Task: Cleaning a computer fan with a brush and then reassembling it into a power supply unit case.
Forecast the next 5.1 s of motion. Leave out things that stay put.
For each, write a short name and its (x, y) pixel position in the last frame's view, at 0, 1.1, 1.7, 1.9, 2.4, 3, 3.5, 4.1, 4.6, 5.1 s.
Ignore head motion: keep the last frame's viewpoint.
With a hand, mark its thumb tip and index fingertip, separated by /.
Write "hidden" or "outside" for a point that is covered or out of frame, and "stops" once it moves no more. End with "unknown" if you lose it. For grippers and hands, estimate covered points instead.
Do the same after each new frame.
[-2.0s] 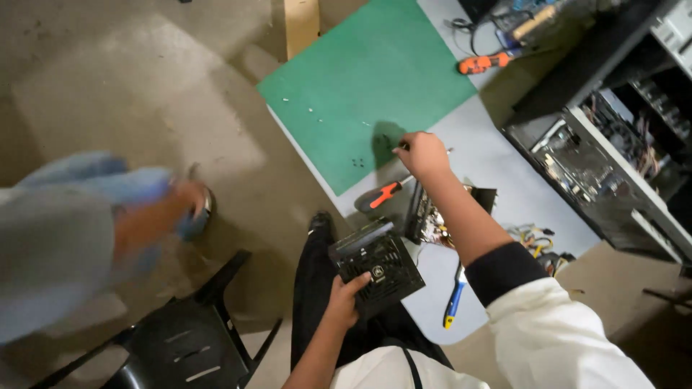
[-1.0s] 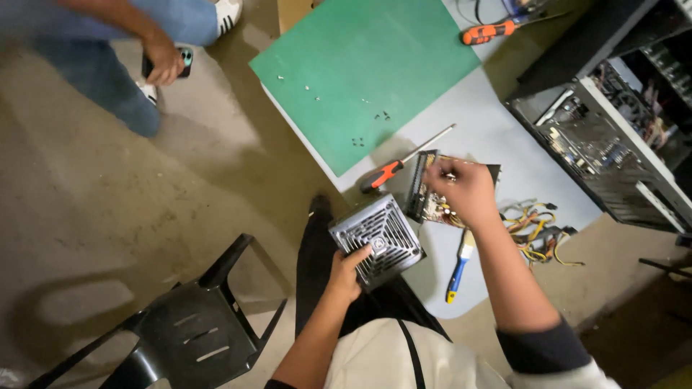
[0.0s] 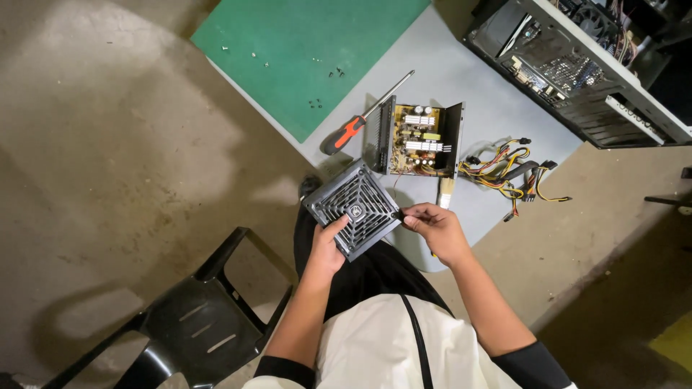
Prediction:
black power supply cover with fan grille: (354, 210) (354, 209) (356, 210) (359, 209) (363, 210) (363, 213) (362, 212) (362, 227) (357, 240) (373, 236)
black cooling fan: (355, 210) (354, 209) (356, 210) (359, 209) (361, 211) (363, 212) (363, 212) (363, 225) (376, 218) (371, 229)
left hand: (351, 213)/(348, 205) (351, 214)/(347, 203) (350, 214)/(348, 201) (315, 213)/(334, 199) (316, 214)/(336, 204) (328, 214)/(346, 207) (313, 224)/(329, 216) (312, 235)/(324, 227) (328, 238)/(337, 229) (349, 237)/(355, 226)
right hand: (407, 219)/(408, 213) (440, 212)/(439, 206) (400, 215)/(400, 216) (407, 210)/(405, 220) (412, 205)/(414, 220) (414, 207)/(415, 221) (414, 202)/(414, 216) (415, 220)/(415, 235) (413, 236)/(415, 252) (436, 248)/(429, 264)

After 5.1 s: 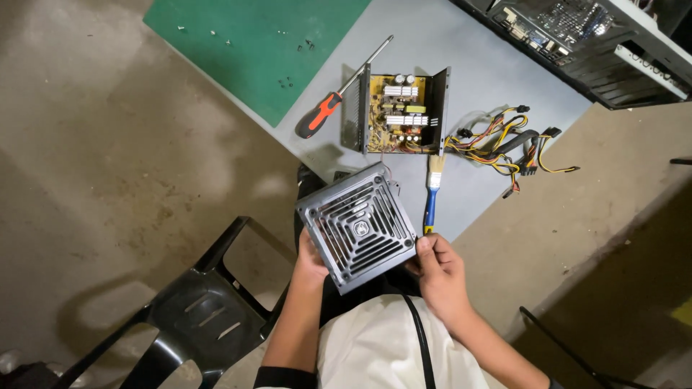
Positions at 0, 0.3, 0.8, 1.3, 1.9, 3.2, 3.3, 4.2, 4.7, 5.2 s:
black power supply cover with fan grille: (359, 227) (369, 217) (378, 219) (376, 220) (356, 224) (356, 221) (355, 222) (370, 204) (363, 209) (348, 210)
black cooling fan: (359, 218) (369, 213) (377, 217) (376, 218) (359, 221) (362, 213) (362, 215) (372, 200) (362, 206) (349, 209)
left hand: (336, 228)/(342, 216) (347, 227)/(352, 214) (349, 241)/(354, 217) (340, 248)/(349, 212) (337, 248)/(341, 219) (341, 243)/(337, 224) (342, 241)/(339, 223) (338, 244)/(360, 205) (344, 223)/(353, 207) (330, 214)/(338, 193)
right hand: (424, 238)/(416, 255) (429, 237)/(419, 254) (438, 248)/(435, 272) (431, 247)/(428, 270) (415, 243)/(407, 260) (409, 221)/(408, 233) (407, 219)/(407, 230) (419, 188)/(414, 194) (419, 195)/(411, 197) (391, 222)/(399, 209)

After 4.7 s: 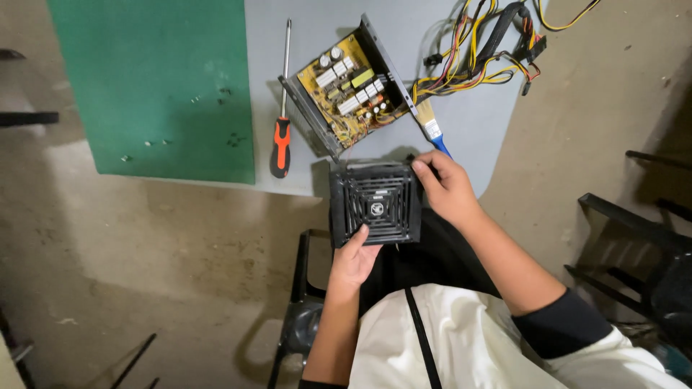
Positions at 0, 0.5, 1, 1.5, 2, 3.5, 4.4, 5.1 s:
black power supply cover with fan grille: (375, 205) (361, 216) (344, 216) (325, 212) (321, 188) (318, 142) (324, 138) (335, 129)
black cooling fan: (375, 199) (363, 212) (349, 216) hidden hidden hidden hidden hidden
left hand: (368, 226)/(367, 205) (348, 230)/(345, 203) (333, 229)/(326, 200) (326, 233)/(312, 200) (336, 238)/(313, 245) (333, 149)/(343, 132) (336, 143)/(352, 114) (328, 189)/(310, 174)
right hand: (419, 160)/(413, 166) (409, 203)/(410, 183) (392, 205)/(388, 195) (368, 216)/(364, 206) (329, 220)/(323, 216) (338, 158)/(336, 150) (346, 151)/(369, 109) (372, 124)/(382, 114)

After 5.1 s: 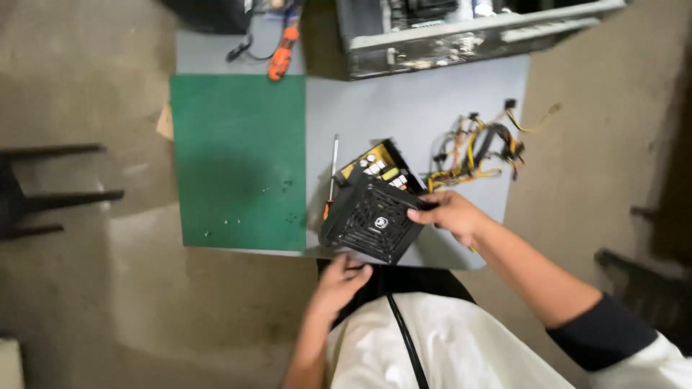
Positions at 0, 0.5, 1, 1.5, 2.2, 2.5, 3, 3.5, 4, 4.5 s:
black power supply cover with fan grille: (374, 219) (381, 219) (377, 210) (380, 214) (376, 212) (375, 210) (366, 222) (365, 225) (373, 222) (346, 264)
left hand: (372, 266)/(354, 253) (377, 247)/(360, 232) (365, 234)/(357, 217) (370, 237)/(364, 216) (356, 222)/(350, 205) (352, 217)/(346, 203) (343, 228)/(346, 213) (313, 233)/(336, 217) (321, 228)/(332, 217) (330, 221)/(329, 211)
right hand: (403, 216)/(409, 206) (410, 217)/(420, 218) (406, 214)/(419, 217) (410, 209)/(410, 196) (416, 198)/(421, 212) (420, 197)/(422, 208) (411, 249)/(419, 234) (413, 254)/(421, 251) (431, 236)/(432, 239) (408, 268)/(409, 279)

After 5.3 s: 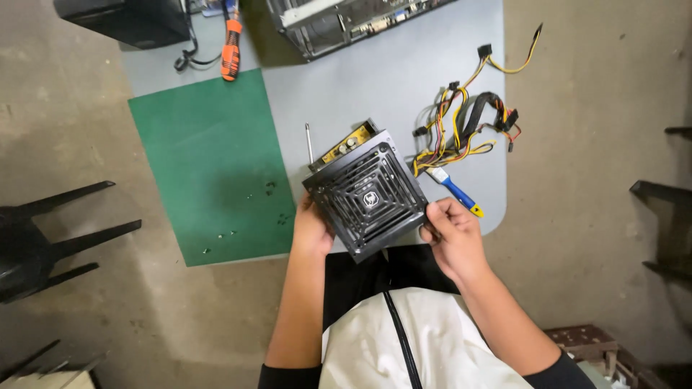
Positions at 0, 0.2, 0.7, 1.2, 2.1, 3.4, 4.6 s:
black power supply cover with fan grille: (367, 197) (367, 186) (368, 184) (379, 183) (381, 173) (395, 186) (384, 203)
black cooling fan: (368, 198) (369, 187) (371, 185) (380, 184) (382, 173) (369, 179) (384, 210)
left hand: (325, 191)/(327, 180) (328, 187)/(330, 181) (331, 186)/(334, 180) (329, 179)/(336, 177) (334, 174)/(343, 169) (326, 175)/(333, 168) (348, 197)/(352, 186)
right hand: (430, 203)/(431, 216) (427, 191)/(427, 203) (425, 189)/(425, 203) (438, 184)/(434, 195) (440, 180)/(437, 197) (453, 196)/(453, 208) (438, 226)/(431, 234)

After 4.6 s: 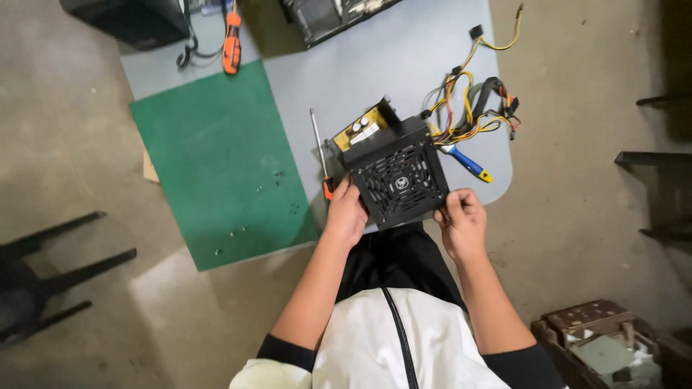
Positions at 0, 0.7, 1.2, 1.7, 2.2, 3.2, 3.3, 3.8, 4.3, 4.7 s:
black power supply cover with fan grille: (397, 176) (378, 170) (380, 170) (380, 170) (379, 167) (379, 164) stops
black cooling fan: (398, 184) (381, 174) (384, 174) (384, 174) (384, 170) (382, 169) (381, 169) (383, 171) (387, 167) (387, 166)
left hand: (361, 175)/(363, 165) (374, 177)/(353, 157) (376, 178)/(354, 155) (365, 172)/(350, 152) (364, 167)/(356, 154) (361, 162)/(357, 148) (360, 164)/(357, 150) (363, 161)/(358, 147) (369, 161)/(363, 150) (372, 159)/(362, 146)
right hand: (453, 192)/(448, 201) (432, 180)/(426, 189) (432, 180)/(424, 191) (433, 180)/(425, 191) (433, 179)/(424, 187) (471, 201)/(461, 182) (477, 204)/(469, 184) (477, 193)/(475, 197) (442, 158)/(434, 152) (444, 161)/(435, 163)

